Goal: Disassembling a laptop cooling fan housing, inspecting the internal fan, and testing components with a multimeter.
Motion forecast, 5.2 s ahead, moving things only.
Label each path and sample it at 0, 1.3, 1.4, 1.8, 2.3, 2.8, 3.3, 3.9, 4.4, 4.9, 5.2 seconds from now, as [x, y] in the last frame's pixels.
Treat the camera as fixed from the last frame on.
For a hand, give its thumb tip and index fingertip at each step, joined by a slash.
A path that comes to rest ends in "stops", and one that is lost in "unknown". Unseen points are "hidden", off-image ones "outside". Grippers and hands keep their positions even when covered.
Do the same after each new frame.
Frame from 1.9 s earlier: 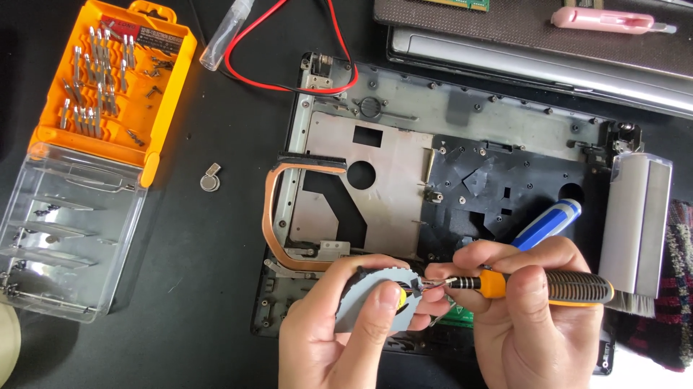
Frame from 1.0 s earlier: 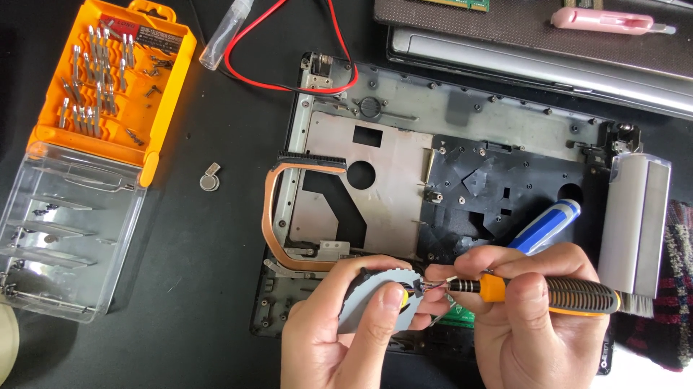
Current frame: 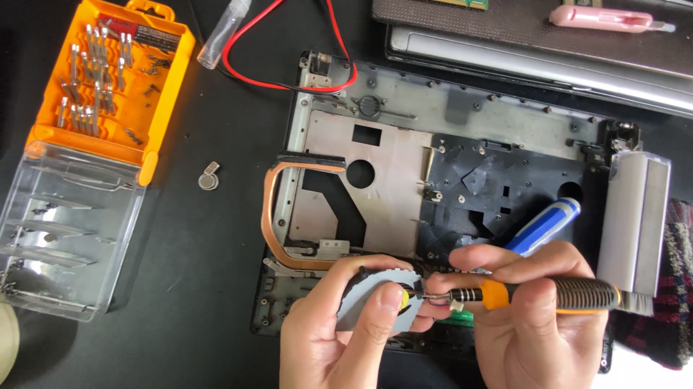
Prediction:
right hand: [538, 288]/[504, 280] [524, 293]/[502, 288] [540, 291]/[506, 282] [540, 285]/[513, 278] [523, 289]/[507, 284] [522, 274]/[502, 282] [536, 275]/[505, 279] [521, 268]/[505, 282] [518, 269]/[498, 278] [520, 274]/[500, 279] [537, 275]/[511, 274]

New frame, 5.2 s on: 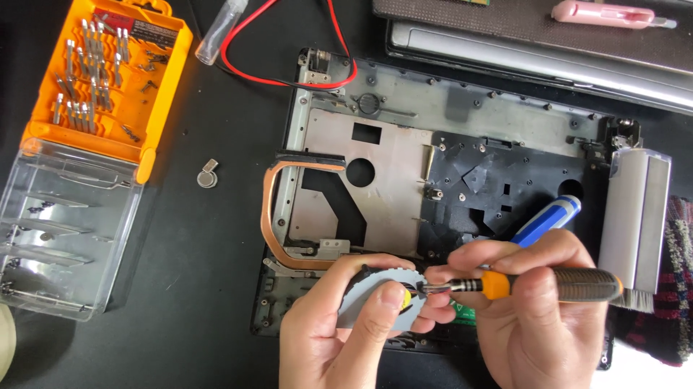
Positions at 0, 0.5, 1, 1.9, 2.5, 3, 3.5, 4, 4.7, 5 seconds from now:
gray laptop cooling fan with yellow label: [381, 299] [382, 299] [377, 299] [394, 295] [434, 300] [449, 297] [445, 301] [427, 311] [412, 321] [396, 317]
orange and black precision screwdriver: [522, 285] [526, 296] [541, 283] [471, 287] [472, 277] [468, 261] stops
left hand: [397, 280]/[411, 277] [398, 281]/[411, 273] [390, 281]/[408, 276] [396, 294]/[414, 244] [447, 302]/[445, 245] [451, 320]/[464, 256] [446, 335]/[464, 255] [439, 317]/[451, 252] [428, 307]/[448, 270] [398, 297]/[440, 273]
right hand: [536, 272]/[509, 271] [529, 288]/[514, 281] [584, 265]/[528, 262] [444, 272]/[459, 241] [471, 305]/[477, 286] [459, 277]/[466, 266] [466, 284]/[465, 285] [457, 285]/[459, 293] [463, 285]/[459, 313] [459, 290]/[453, 315]

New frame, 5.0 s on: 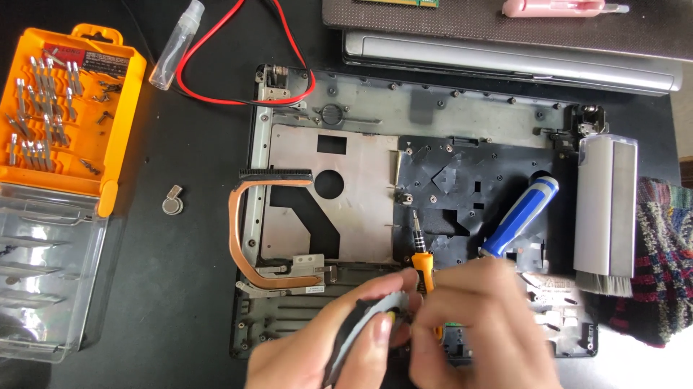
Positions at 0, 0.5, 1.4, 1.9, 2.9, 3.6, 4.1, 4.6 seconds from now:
gray laptop cooling fan with yellow label: [366, 333] [364, 327] [367, 339] [371, 346] [377, 351] [385, 347] [331, 312] [329, 295]
left hand: [364, 313]/[411, 282] [378, 302]/[404, 278] [393, 310]/[406, 301] [403, 325]/[415, 323] [409, 329]/[426, 329] [360, 303]/[384, 287] [337, 286]/[362, 269] [325, 258]/[368, 247]
right hand: [424, 300]/[420, 327] [405, 310]/[408, 292] [421, 323]/[412, 347] [428, 363]/[467, 322] [482, 387]/[489, 337] [530, 339]/[556, 332] [554, 289]/[548, 293] [529, 275]/[529, 270]

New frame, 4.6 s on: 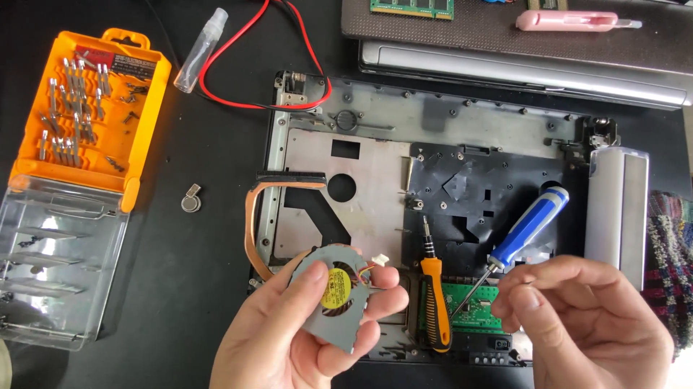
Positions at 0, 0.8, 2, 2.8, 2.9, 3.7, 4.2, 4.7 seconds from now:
gray laptop cooling fan with yellow label: [334, 294] [331, 302] [335, 303] [340, 310] [341, 309] [341, 305] [347, 311] [349, 310]
left hand: [330, 258]/[372, 249] [352, 237]/[388, 225] [359, 241]/[381, 228] [387, 237]/[393, 221] [384, 247]/[391, 230] [380, 312]/[374, 280] [395, 325]/[389, 289] [391, 317]/[390, 287]
right hand: [529, 282]/[529, 277] [527, 298]/[521, 292] [513, 307]/[500, 302] [523, 320]/[505, 315] [514, 318]/[497, 313] [522, 317]/[481, 336] [515, 302]/[496, 307] [581, 296]/[673, 223]

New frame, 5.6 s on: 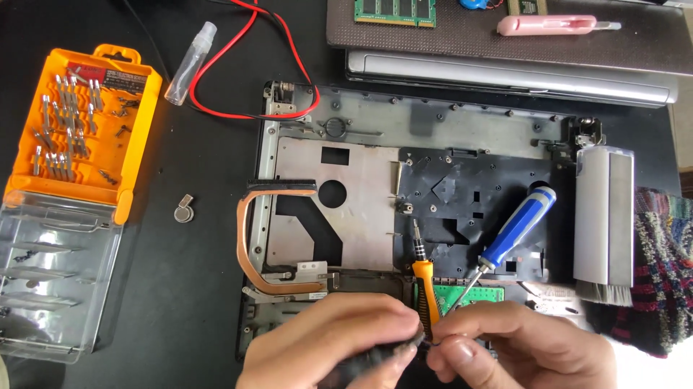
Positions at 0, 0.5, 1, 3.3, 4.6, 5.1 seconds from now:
gray laptop cooling fan with yellow label: [374, 359] [368, 342] [367, 334] [415, 174] stops
blue and white screwdriver: [511, 236] [511, 236] [511, 236] hidden hidden [535, 226]
left hand: [409, 348]/[421, 333] [410, 345]/[410, 323] [408, 337]/[407, 318] unknown
right hand: [447, 349]/[437, 330] [466, 347]/[452, 323] [457, 339]/[446, 318] [452, 170]/[449, 167] unknown

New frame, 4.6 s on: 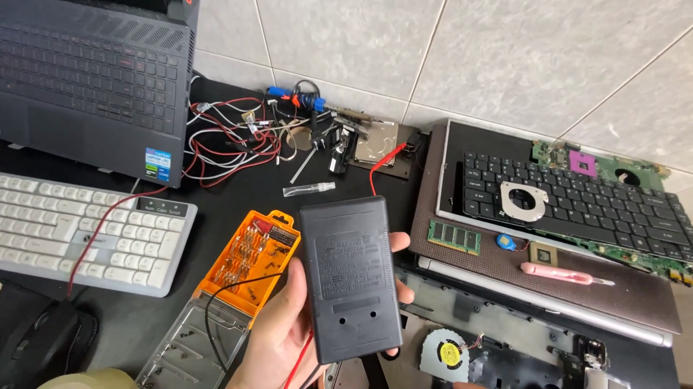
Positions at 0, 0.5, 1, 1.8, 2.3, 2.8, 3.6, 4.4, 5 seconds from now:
black multimeter with test leads: [350, 278] [368, 307] [385, 381] outside outside outside outside outside outside
left hand: [297, 260]/[359, 232] [346, 322]/[376, 277] [353, 388]/[407, 346] outside/[427, 385] outside/[441, 385] outside outside outside/[423, 384] outside

